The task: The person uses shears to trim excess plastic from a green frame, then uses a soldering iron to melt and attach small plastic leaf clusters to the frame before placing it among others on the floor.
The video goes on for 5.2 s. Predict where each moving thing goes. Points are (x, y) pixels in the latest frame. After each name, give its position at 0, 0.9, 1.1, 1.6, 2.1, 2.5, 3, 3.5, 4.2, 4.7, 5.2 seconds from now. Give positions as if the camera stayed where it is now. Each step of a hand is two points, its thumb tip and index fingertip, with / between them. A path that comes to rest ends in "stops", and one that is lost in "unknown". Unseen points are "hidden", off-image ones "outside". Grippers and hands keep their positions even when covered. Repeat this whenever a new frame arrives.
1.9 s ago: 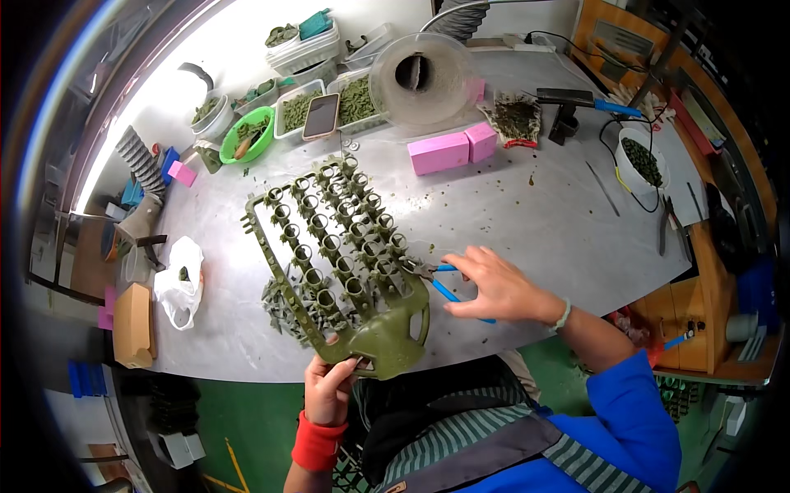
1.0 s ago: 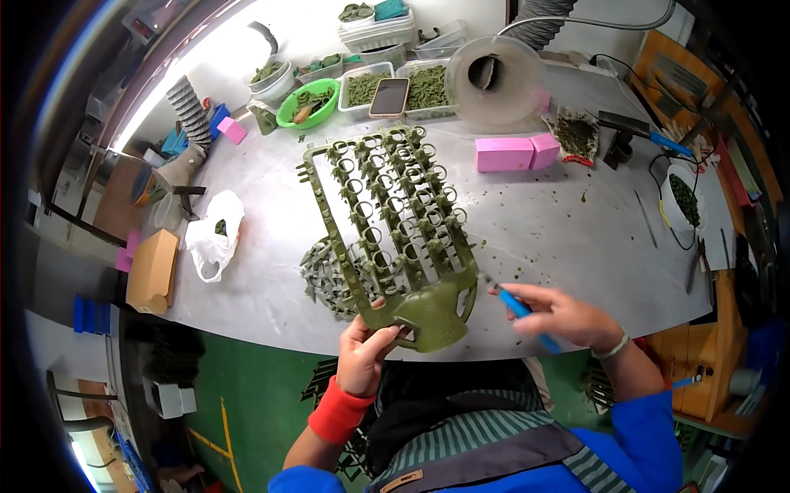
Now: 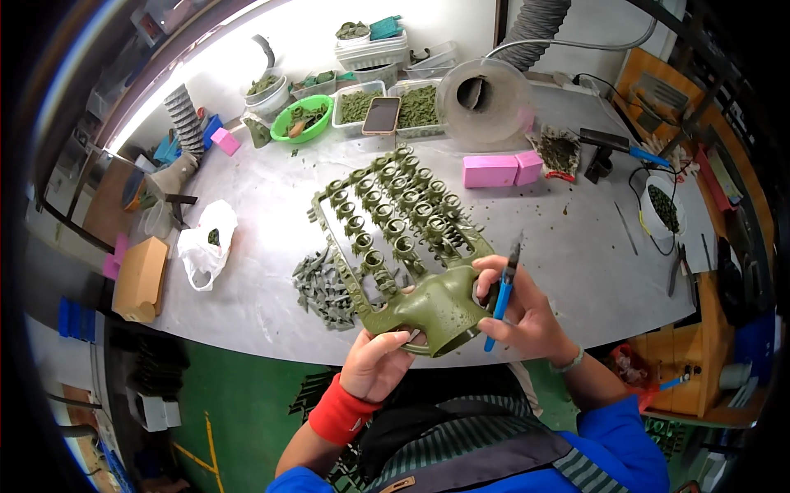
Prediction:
green plastic frame with rings: (401, 246) (316, 218) (316, 218) (307, 215) (301, 220) (300, 220) (300, 222) (264, 233) (374, 214) (492, 242) (529, 246)
blue-handled shears: (505, 290) (443, 323) (427, 320) (419, 313) (415, 314) (406, 311) (403, 305) (460, 285) (612, 280) stops
left hand: (405, 335)/(410, 290) (409, 295)/(382, 262) (424, 293)/(388, 257) (398, 287)/(395, 262) (412, 294)/(384, 274) (359, 277)/(405, 272) (398, 284)/(399, 269) (364, 282)/(322, 253) (405, 330)/(398, 266) (490, 354)/(495, 300) (525, 333)/(532, 295)
right hand: (481, 329)/(478, 266) (439, 360)/(445, 329) (423, 354)/(438, 324) (410, 342)/(430, 328) (406, 342)/(418, 343) (396, 343)/(412, 327) (394, 333)/(412, 330) (463, 277)/(448, 302) (584, 282)/(598, 257) (549, 319)/(536, 302) (572, 317)/(565, 307)

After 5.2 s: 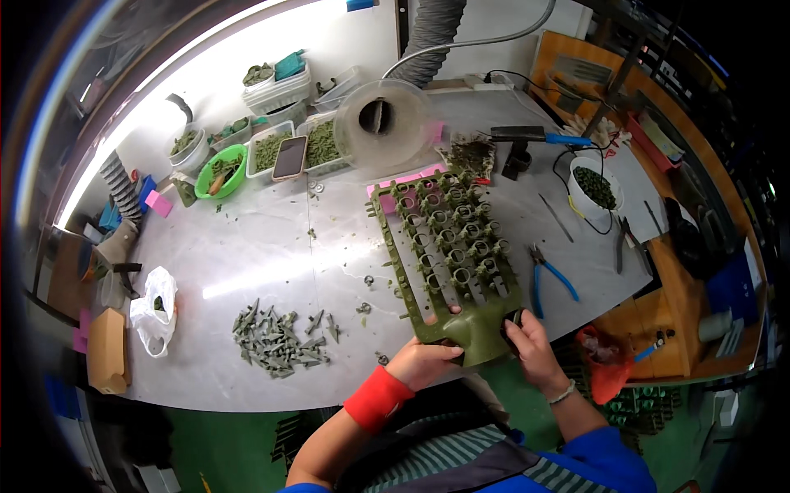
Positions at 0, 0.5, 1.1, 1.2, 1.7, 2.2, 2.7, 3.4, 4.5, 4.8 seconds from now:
blue-handled soldering iron: (543, 138) (543, 138) (544, 136) (546, 136) (571, 138) (571, 142) (561, 141) (575, 157) (606, 273) (592, 273)
left hand: (457, 351)/(460, 311) (424, 355)/(436, 343) (307, 264)/(311, 265) (303, 254)/(305, 254) (264, 176)/(263, 173) (263, 171)/(264, 165) (249, 167)/(250, 162) (272, 183)/(275, 180) (482, 263)/(489, 254) (491, 264)/(497, 255)
right hand: (507, 323)/(498, 314) (569, 210)/(560, 212) (580, 126)/(573, 129) (586, 130)/(578, 130) (623, 153)/(613, 147) (635, 164)/(625, 159) (620, 157)/(611, 157) (641, 181)/(630, 174) (659, 278)/(648, 276) (637, 275)/(626, 274)

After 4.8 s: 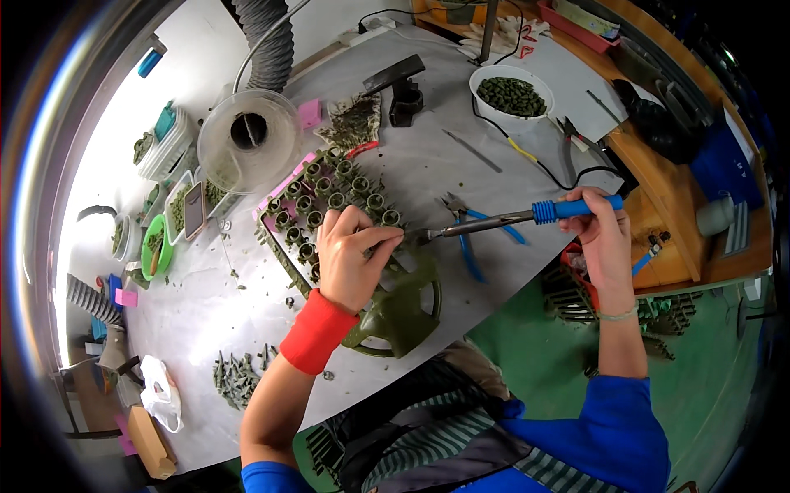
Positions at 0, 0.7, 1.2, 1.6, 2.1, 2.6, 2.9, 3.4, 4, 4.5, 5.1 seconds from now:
blue-handled soldering iron: (516, 218) (531, 225) (535, 229) (537, 229) (518, 223) (546, 227) (528, 227) (518, 224) (522, 129) (413, 70) (409, 66)
left hand: (392, 243)/(395, 231) (262, 215)/(261, 212) (242, 286)/(245, 279) (347, 270)/(352, 259) (406, 254)/(413, 242) (406, 257)/(409, 245) (405, 256)/(406, 247) (409, 255)/(414, 247) (341, 372)/(353, 367) (382, 350)/(358, 316) (370, 359)/(345, 324)
right hand: (591, 194)/(575, 197) (621, 191)/(606, 197) (629, 195)/(616, 201) (621, 197)/(606, 201) (587, 193)/(572, 199) (617, 198)/(604, 201) (600, 199)/(585, 202) (589, 195)/(573, 198) (598, 120)/(583, 122) (461, 40)/(458, 47) (490, 131)/(484, 144)

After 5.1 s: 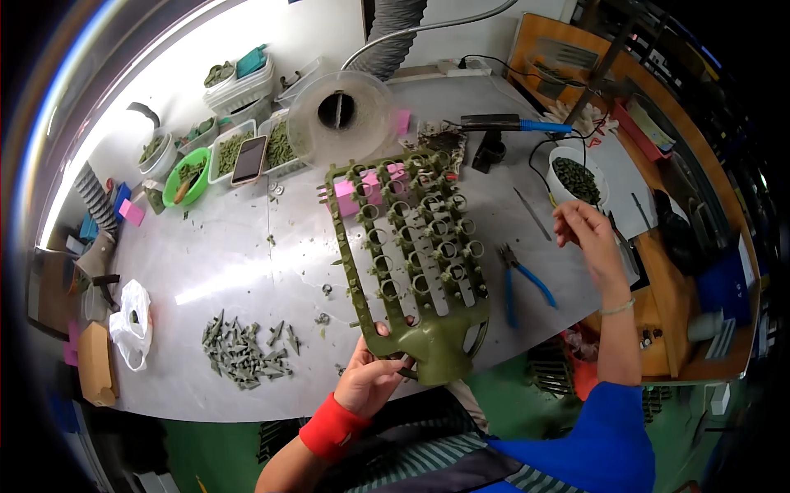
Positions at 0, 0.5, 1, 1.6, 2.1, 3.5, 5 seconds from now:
green plastic frame with rings: (410, 261) (418, 272) (412, 269) (407, 266) (407, 266) (407, 266) (399, 275)
blue-handled soldering iron: (516, 124) (516, 124) (523, 126) (532, 121) (550, 142) (516, 332) (593, 270)
left hand: (403, 367)/(389, 329) (409, 376)/(398, 340) (408, 365)/(401, 332) (218, 229)/(220, 228) (235, 168)/(236, 163) (374, 319)/(381, 312) (383, 368)/(369, 321)
right hand: (567, 208)/(556, 216) (575, 144)/(566, 149) (569, 118)/(563, 125) (596, 133)/(585, 129) (632, 178)/(624, 169) (601, 315)/(584, 316) (662, 278)/(652, 273)

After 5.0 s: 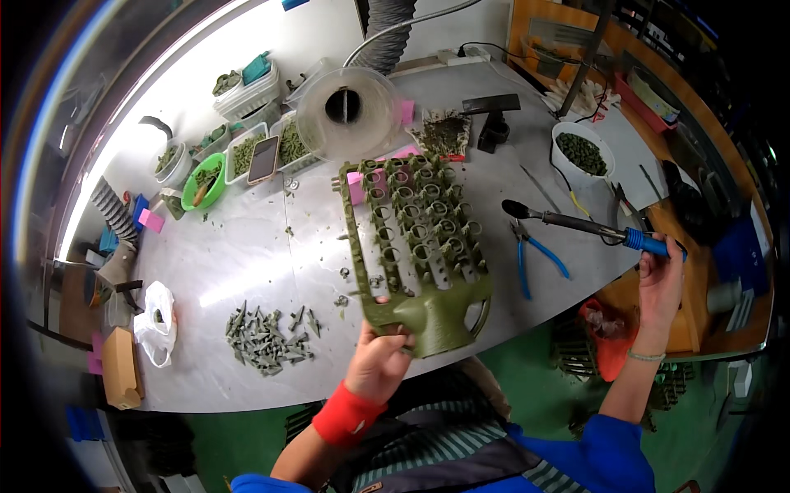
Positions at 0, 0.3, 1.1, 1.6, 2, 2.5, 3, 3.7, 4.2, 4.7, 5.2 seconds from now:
green plastic frame with rings: (413, 253) (390, 272) (399, 248) (398, 247) (404, 253) stops
blue-handled soldering iron: (599, 229) (611, 209) (605, 211) (592, 207) (589, 208) (561, 228) (523, 226) (548, 236) (563, 236) (569, 243) (566, 253)
small gray-green plastic spike: (314, 323) (314, 323) (314, 323) (314, 323) (321, 305) (314, 268) (423, 225) hidden hidden hidden hidden
left hand: (401, 342)/(386, 296) (393, 439)/(389, 347) (483, 314)/(465, 283) (476, 302)/(459, 273) (326, 306)/(320, 301) (317, 275)/(313, 266) (420, 229)/(421, 219) (317, 215)/(311, 207) (367, 300)/(354, 269) (378, 290)/(367, 266) (356, 296)/(349, 274)
right hand: (673, 238)/(662, 235) (680, 235)/(669, 227) (665, 232)/(656, 224) (657, 227)/(647, 221) (658, 228)/(649, 221) (639, 225)/(624, 225) (591, 213)/(574, 216) (626, 222)/(612, 222) (642, 223)/(630, 222) (647, 233)/(635, 235) (645, 240)/(632, 242)

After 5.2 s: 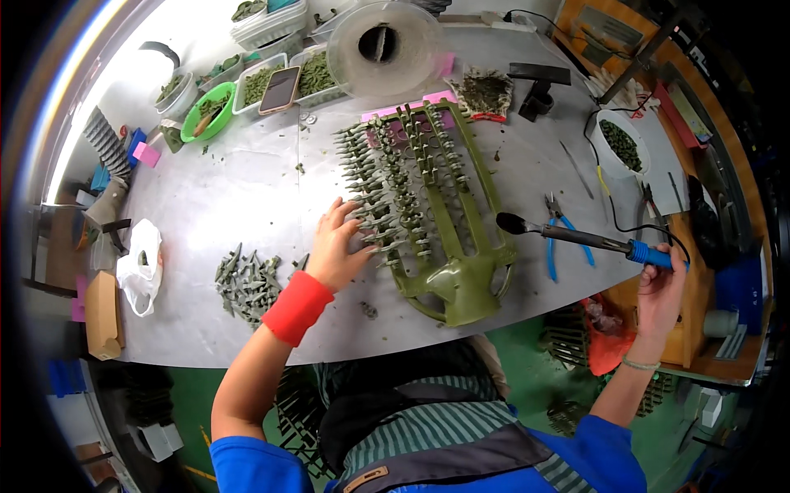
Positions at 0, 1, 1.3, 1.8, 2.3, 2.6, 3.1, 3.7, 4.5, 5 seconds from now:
blue-handled soldering iron: (597, 242) (568, 230) (574, 228) (561, 224) (553, 212) (548, 209) (554, 215) (560, 230) (555, 221) (549, 215)
small gray-green plastic spike: hidden hidden (280, 216) (408, 206) (445, 186) (444, 186) hidden hidden hidden hidden
left hand: (367, 248)/(362, 223) (320, 257)/(326, 242) (279, 222)/(281, 214) (400, 214)/(406, 203) (430, 193)/(438, 183) (431, 192)/(436, 185) (424, 197)/(430, 186) (356, 228)/(351, 210) (425, 218)/(428, 205) (436, 207)/(443, 199)
right hand: (676, 249)/(663, 247) (652, 228)/(636, 230) (655, 227)/(640, 225) (643, 221)/(626, 221) (627, 209)/(608, 210) (620, 207)/(600, 205) (626, 211)/(607, 210) (650, 223)/(631, 224) (635, 215)/(618, 215) (620, 209)/(603, 209)

